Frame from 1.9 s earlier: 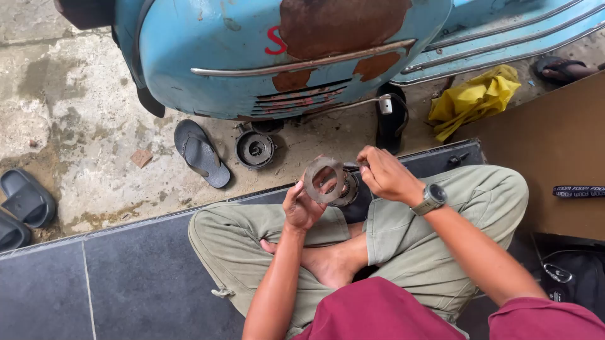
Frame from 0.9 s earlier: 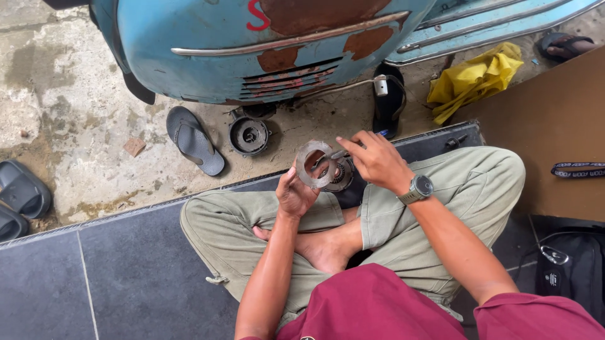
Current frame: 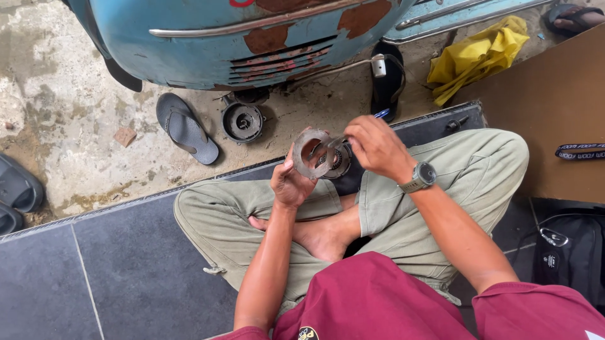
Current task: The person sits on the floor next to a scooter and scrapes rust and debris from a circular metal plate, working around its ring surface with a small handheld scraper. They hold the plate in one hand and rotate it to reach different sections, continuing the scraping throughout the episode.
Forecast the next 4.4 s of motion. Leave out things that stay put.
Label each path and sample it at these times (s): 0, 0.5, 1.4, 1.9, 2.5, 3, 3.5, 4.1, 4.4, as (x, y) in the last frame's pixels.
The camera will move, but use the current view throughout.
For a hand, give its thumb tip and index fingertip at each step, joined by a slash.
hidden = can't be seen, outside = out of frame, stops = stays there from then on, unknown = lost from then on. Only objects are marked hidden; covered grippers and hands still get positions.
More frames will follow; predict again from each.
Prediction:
left hand: (290, 166)/(308, 127) (289, 167)/(307, 126) (267, 149)/(291, 123) (272, 148)/(297, 122) (277, 152)/(296, 123) (277, 152)/(310, 125) (283, 153)/(309, 130) (283, 150)/(306, 130) (281, 149)/(304, 129)
right hand: (351, 138)/(345, 132) (351, 135)/(347, 131) (338, 145)/(334, 143) (341, 142)/(342, 142) (337, 150)/(343, 151) (342, 145)/(350, 146) (347, 146)/(354, 146) (353, 142)/(359, 144) (351, 142)/(359, 143)

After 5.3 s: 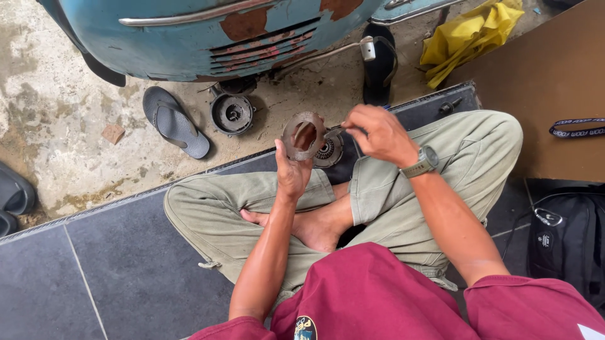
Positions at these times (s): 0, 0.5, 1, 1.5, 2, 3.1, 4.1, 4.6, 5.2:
toothed metal ring plate: (303, 136) (304, 136) (304, 136) (304, 135) (300, 134) (328, 137) (325, 144) stops
small blue-handled scraper brush: (346, 127) (345, 128) (337, 132) (335, 135) (336, 129) (358, 111) (344, 113) (340, 116) (339, 110)
left hand: (275, 141)/(300, 117) (274, 142)/(301, 118) (277, 141)/(302, 117) (275, 141)/(301, 115) (271, 140)/(298, 115) (323, 140)/(298, 108) (305, 147)/(302, 148) (305, 146)/(302, 147) (303, 142)/(296, 138)
right hand: (346, 130)/(353, 131) (344, 132)/(352, 132) (337, 139)/(342, 142) (333, 142)/(339, 143) (335, 137)/(343, 140) (339, 124)/(341, 124) (337, 132)/(340, 131) (337, 137)/(340, 130) (345, 118)/(341, 114)

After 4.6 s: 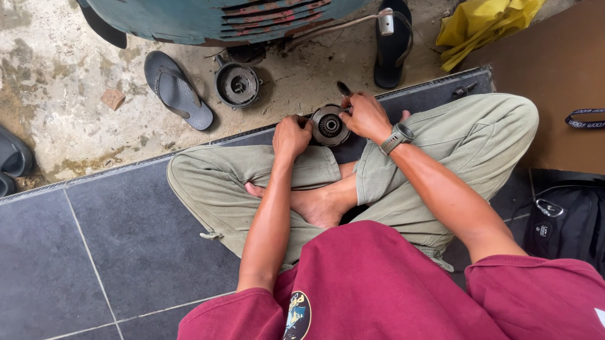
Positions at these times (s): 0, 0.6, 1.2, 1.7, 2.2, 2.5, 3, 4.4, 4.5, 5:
segmented grey metal ring plate: (237, 85) (237, 85) (237, 85) (242, 73) (242, 73) (242, 73) (239, 74) (238, 76) (238, 72) (294, 43)
small blue-handled scraper brush: (347, 93) (347, 87) (340, 80) (341, 81) (342, 75) (344, 77) (338, 75) (330, 73) (330, 73) (344, 54)
left hand: (309, 124)/(306, 125) (308, 119)/(301, 115) (255, 92)/(248, 100) (263, 106)/(255, 99) (258, 105)/(252, 99) (257, 105)/(250, 98) (253, 105)/(250, 96) (253, 96)/(244, 91) (260, 97)/(248, 92) (280, 80)/(282, 86)
right hand: (342, 115)/(346, 109) (352, 95)/(349, 91) (348, 91)/(346, 81) (348, 85)/(346, 79) (349, 79)/(347, 73) (348, 81)/(349, 75) (342, 83)/(341, 77) (339, 79)/(332, 71) (340, 77)/(333, 69) (356, 64)/(352, 52)

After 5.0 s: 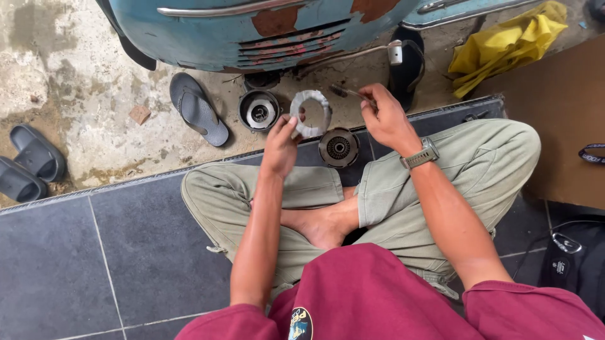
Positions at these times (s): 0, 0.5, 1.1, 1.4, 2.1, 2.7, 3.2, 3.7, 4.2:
segmented grey metal ring plate: (310, 113) (312, 130) (311, 134) (311, 136) (313, 138) (313, 141) (319, 143) stops
small blue-handled scraper brush: (354, 93) (345, 102) (336, 111) (329, 116) (332, 116) (334, 115) (327, 126) (335, 118) (332, 121)
left hand: (295, 117)/(297, 122) (281, 125)/(302, 125) (286, 133)/(304, 128) (286, 136)/(310, 117) (285, 136)/(314, 114) (286, 138)/(317, 118) (294, 137)/(321, 122) stops
right hand: (365, 103)/(362, 92) (358, 109)/(347, 98) (345, 121)/(339, 110) (339, 124)/(333, 115) (344, 117)/(337, 111) (342, 114)/(335, 109) (330, 128)/(326, 121) (341, 118)/(335, 114) (339, 121)/(333, 116)

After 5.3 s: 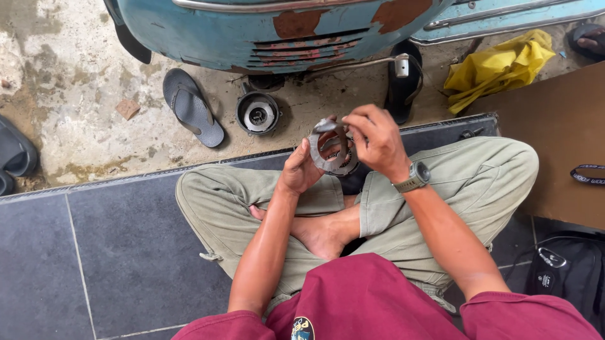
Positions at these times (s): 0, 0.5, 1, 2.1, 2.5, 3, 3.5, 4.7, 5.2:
small blue-handled scraper brush: (342, 126) (344, 121) (339, 128) (347, 118) (338, 127) (344, 118) (334, 131) (339, 123) (346, 114)
left hand: (305, 138)/(334, 120) (301, 140)/(329, 115) (300, 139)/(328, 118) (300, 136)/(331, 120) (298, 134)/(329, 122) (290, 132)/(330, 124) (287, 130)/(330, 124) (292, 130)/(329, 126) (296, 130)/(331, 118)
right hand: (348, 125)/(343, 121) (353, 120)/(347, 116) (344, 129)/(340, 125) (352, 120)/(346, 115) (342, 130)/(337, 126) (352, 119)/(346, 115) (338, 135)/(334, 131) (344, 129)/(339, 124) (352, 121)/(347, 114)

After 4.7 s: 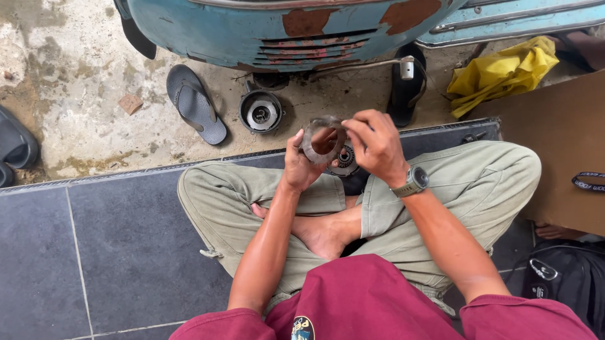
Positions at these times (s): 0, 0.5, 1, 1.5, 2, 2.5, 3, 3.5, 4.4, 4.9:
small blue-handled scraper brush: (342, 124) (350, 114) (345, 127) (345, 126) (333, 141) (342, 129) (333, 139) (344, 126) (353, 118) (344, 127)
right hand: (347, 129)/(343, 124) (356, 121)/(351, 114) (345, 131)/(344, 126) (343, 131)/(344, 125) (331, 145)/(334, 141) (340, 133)/(343, 131) (332, 143)/(337, 143) (346, 131)/(347, 127) (357, 119)/(350, 119) (344, 131)/(339, 129)

